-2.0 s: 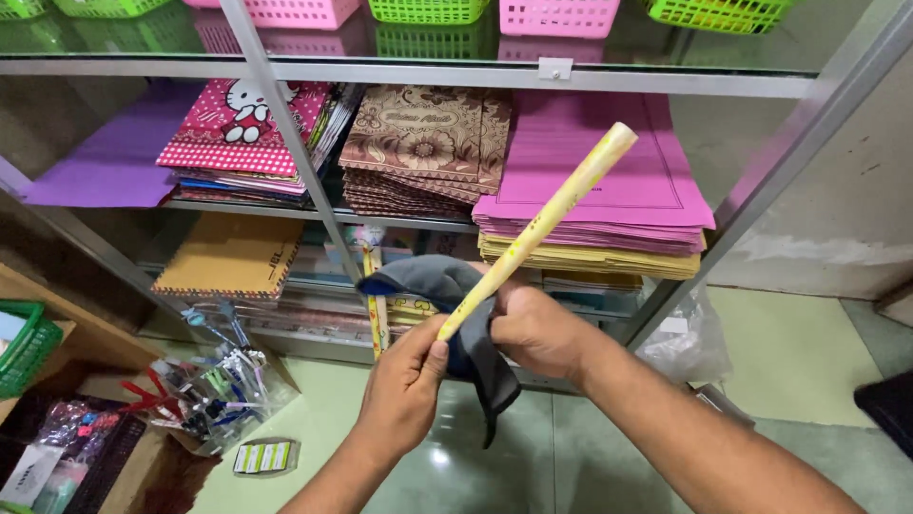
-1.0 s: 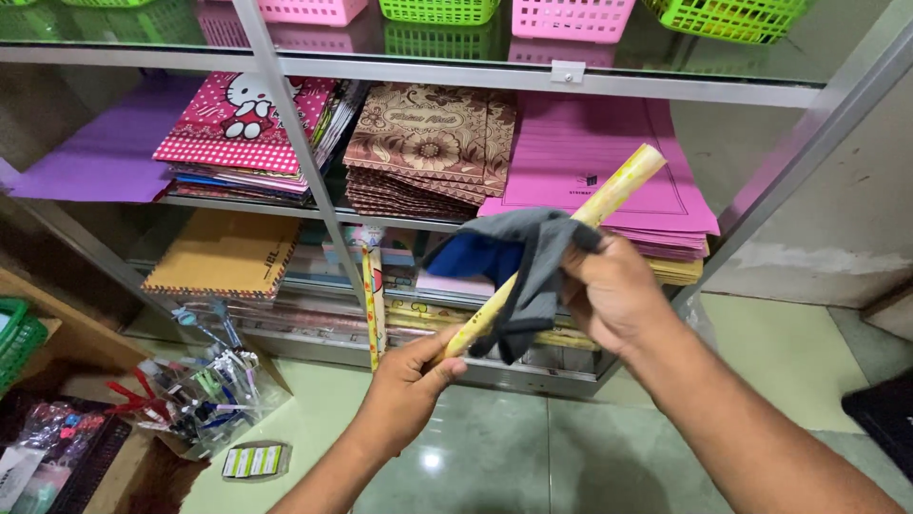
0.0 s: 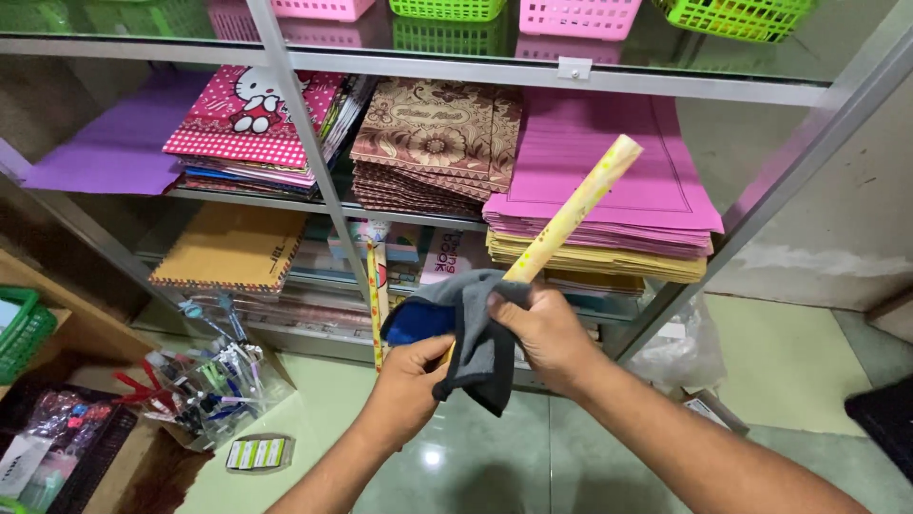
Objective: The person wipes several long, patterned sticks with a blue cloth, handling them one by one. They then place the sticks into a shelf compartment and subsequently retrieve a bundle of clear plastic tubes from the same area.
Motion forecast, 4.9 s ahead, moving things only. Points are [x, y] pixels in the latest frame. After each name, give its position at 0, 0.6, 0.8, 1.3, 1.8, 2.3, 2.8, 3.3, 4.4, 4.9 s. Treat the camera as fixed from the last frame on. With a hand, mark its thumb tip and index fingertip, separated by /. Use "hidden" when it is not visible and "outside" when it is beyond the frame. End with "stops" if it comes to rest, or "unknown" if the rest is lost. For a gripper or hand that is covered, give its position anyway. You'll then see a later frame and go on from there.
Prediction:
blue and grey cloth: [464, 328] [468, 386] [500, 349] [486, 350] [470, 385] [453, 397] [481, 420] [508, 414] [520, 428] [554, 386]
pale yellow patterned paper roll: [492, 300] [439, 344] [420, 325] [397, 330] [362, 358] [349, 346] [334, 333] [331, 329] [337, 325] [318, 323]
left hand: [466, 360]/[477, 350] [452, 361]/[448, 344] [379, 334]/[377, 322] [306, 338]/[310, 328] [424, 365]/[420, 348] [436, 368]/[429, 364] [406, 354]/[403, 350] [372, 333]/[380, 333] [356, 320]/[372, 330] [338, 312]/[351, 323]
right hand: [492, 297]/[479, 296] [475, 362]/[458, 335] [512, 341]/[500, 305] [500, 349]/[492, 304] [485, 371]/[465, 347] [478, 386]/[453, 364] [468, 394]/[461, 372] [494, 389]/[491, 375] [516, 397]/[513, 394] [558, 359]/[558, 351]

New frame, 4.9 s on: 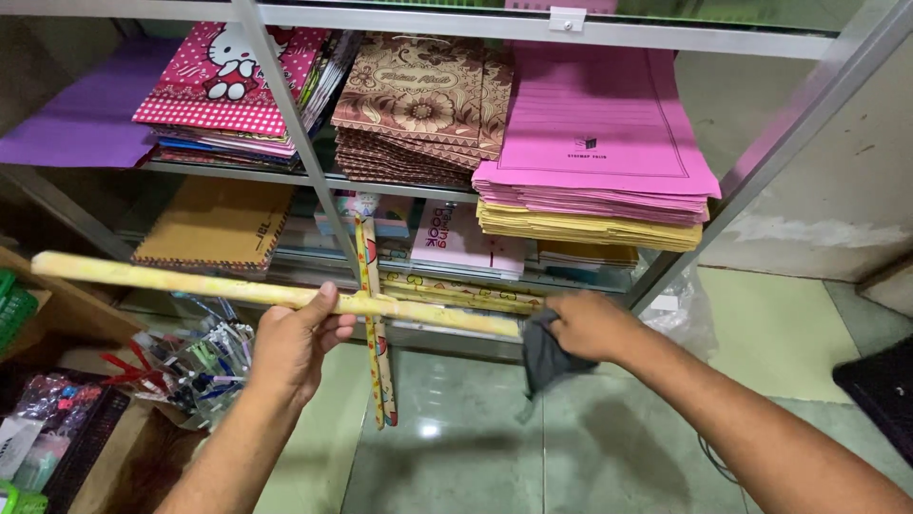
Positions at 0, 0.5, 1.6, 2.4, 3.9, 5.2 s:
blue and grey cloth: [549, 357] [465, 343] [537, 388] [499, 333] [483, 332] [498, 343]
pale yellow patterned paper roll: [307, 298] [289, 309] [503, 352] [477, 306] [463, 298] hidden
cream paper roll with hearts: [381, 333] [381, 333] [381, 333] [381, 333] [377, 325] [368, 298]
left hand: [328, 287]/[342, 298] [316, 284]/[330, 296] [509, 344]/[508, 352] [437, 295]/[439, 301] [387, 338]/[374, 336] [423, 313]/[433, 290]
right hand: [554, 330]/[554, 322] [494, 324]/[487, 318] [571, 368]/[562, 367] [526, 305]/[519, 309] [491, 314]/[480, 314] [543, 233]/[465, 263]

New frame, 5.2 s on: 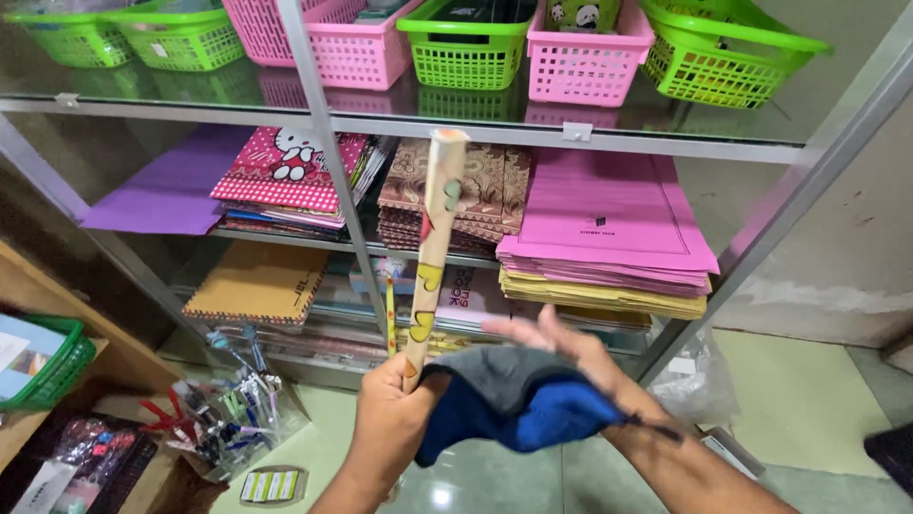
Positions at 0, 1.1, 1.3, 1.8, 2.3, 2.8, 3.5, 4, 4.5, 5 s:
blue and grey cloth: [514, 403] [485, 430] [479, 438] [488, 395] [566, 310] [658, 295] [525, 360] [474, 408] [505, 395] [508, 381]
cream paper roll with hearts: [414, 364] [430, 356] [435, 355] [480, 368] [479, 365] [481, 399] [469, 377] [455, 385] [455, 367] [451, 362]
left hand: [446, 372]/[455, 351] [451, 370]/[455, 385] [452, 370]/[457, 379] [468, 395]/[469, 382] [463, 388]/[457, 364] [469, 416]/[478, 416] [481, 418]/[478, 396] [463, 405]/[449, 376] [390, 356]/[396, 348] [387, 347]/[394, 338]
right hand: [553, 302]/[483, 326] [518, 437]/[483, 432] [496, 415]/[462, 410] [484, 375]/[475, 373] [595, 274]/[574, 270] [720, 246]/[685, 251] [528, 364]/[512, 350] [479, 420]/[462, 409] [516, 398]/[498, 392] [507, 398]/[502, 389]

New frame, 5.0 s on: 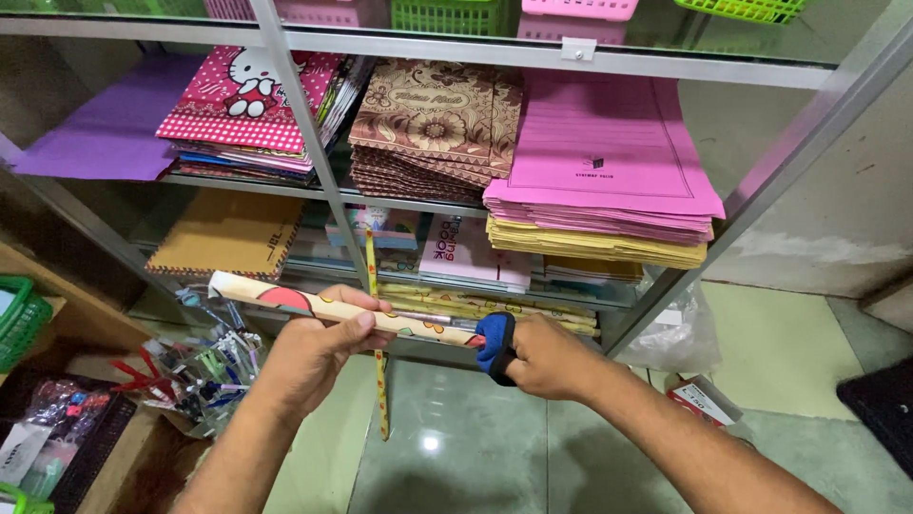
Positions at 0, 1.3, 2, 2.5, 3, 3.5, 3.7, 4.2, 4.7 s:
blue and grey cloth: [496, 347] [518, 375] [504, 392] [556, 397] [672, 408] [594, 377] [579, 417] [558, 381] [506, 339]
cream paper roll with hearts: [435, 331] [353, 312] [324, 313] [380, 332] [500, 325] hidden hidden hidden hidden
yellow paper roll with orange spots: [379, 350] [379, 350] [379, 350] [379, 350] [379, 350] [379, 350] [379, 350] [380, 323] [394, 343]
left hand: [365, 315]/[373, 304] [260, 282]/[271, 287] [225, 273]/[245, 286] [312, 304]/[327, 317] [483, 314]/[492, 322] [446, 293]/[452, 295] [439, 286]/[443, 286] [399, 322]/[376, 322] [407, 353]/[398, 351]
right hand: [495, 364]/[490, 355] [506, 361]/[500, 332] [504, 366]/[493, 348] [552, 377]/[554, 364] [647, 384]/[654, 371] [621, 371]/[615, 370] [585, 378]/[569, 373] [565, 368]/[557, 366] [516, 334]/[504, 326]

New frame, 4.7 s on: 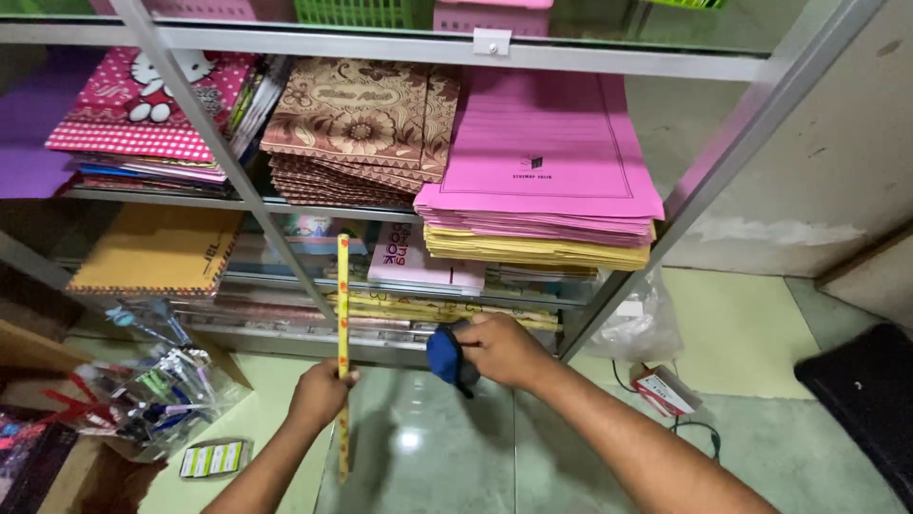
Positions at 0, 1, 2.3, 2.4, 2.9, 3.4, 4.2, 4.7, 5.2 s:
blue and grey cloth: [451, 357] [465, 298] [459, 370] [451, 373] [498, 358] [560, 344] [534, 391] [509, 414] [509, 414]
yellow paper roll with orange spots: [344, 360] [442, 364] [414, 335] [418, 343] [349, 311] [344, 306] [374, 331] [473, 370] [454, 331]
left hand: [356, 371]/[347, 368] [433, 404]/[429, 396] [375, 346]/[375, 310] [369, 338]/[370, 311] [181, 274]/[203, 277] [141, 272]/[165, 282] [230, 322]/[261, 329] [365, 321]/[374, 327] [407, 303]/[419, 316]
right hand: [462, 352]/[450, 343] [479, 298]/[474, 272] [439, 365]/[423, 341] [433, 368]/[422, 352] [484, 355]/[479, 334] [544, 350]/[545, 330] [525, 386]/[532, 358] [577, 385]/[578, 370] [533, 361]/[540, 335]

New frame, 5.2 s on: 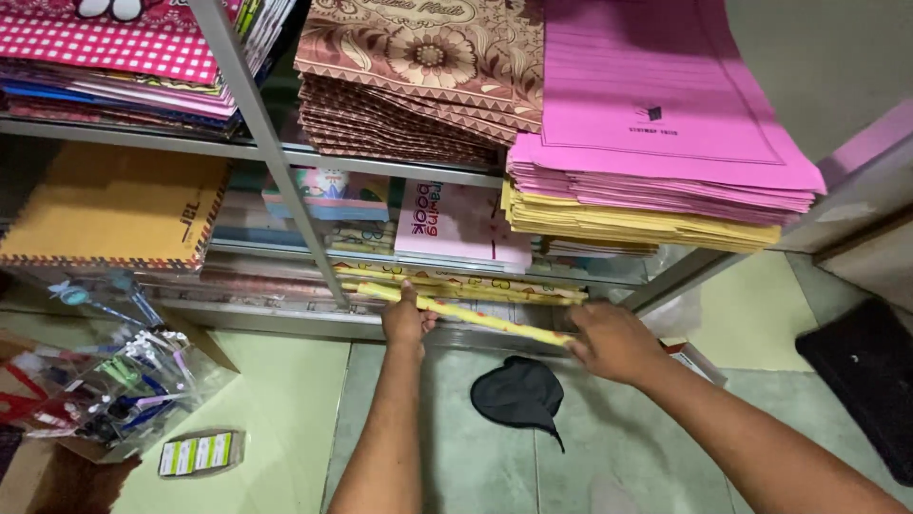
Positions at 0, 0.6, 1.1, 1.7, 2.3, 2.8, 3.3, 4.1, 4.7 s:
cream paper roll with hearts: hidden hidden hidden hidden [443, 306] [456, 314] [455, 311] [452, 317] [444, 330]
yellow paper roll with orange spots: [464, 314] [488, 292] [455, 287] [465, 289] [455, 296] [455, 300] [454, 301] [451, 304] [450, 318]
left hand: [408, 281]/[421, 295] [409, 278]/[416, 282] [402, 282]/[409, 284] [417, 281]/[423, 289] [417, 292]/[417, 301] [431, 290]/[438, 288] [434, 294]/[435, 289] [437, 300]/[432, 293] [439, 301]/[438, 298]
right hand: [564, 352]/[570, 321] [499, 305]/[502, 296] [488, 297]/[487, 280] [498, 304]/[488, 283] [482, 319]/[475, 289] [480, 315]/[474, 287] [472, 313]/[472, 280] [486, 299]/[484, 291] [474, 293]/[469, 282]

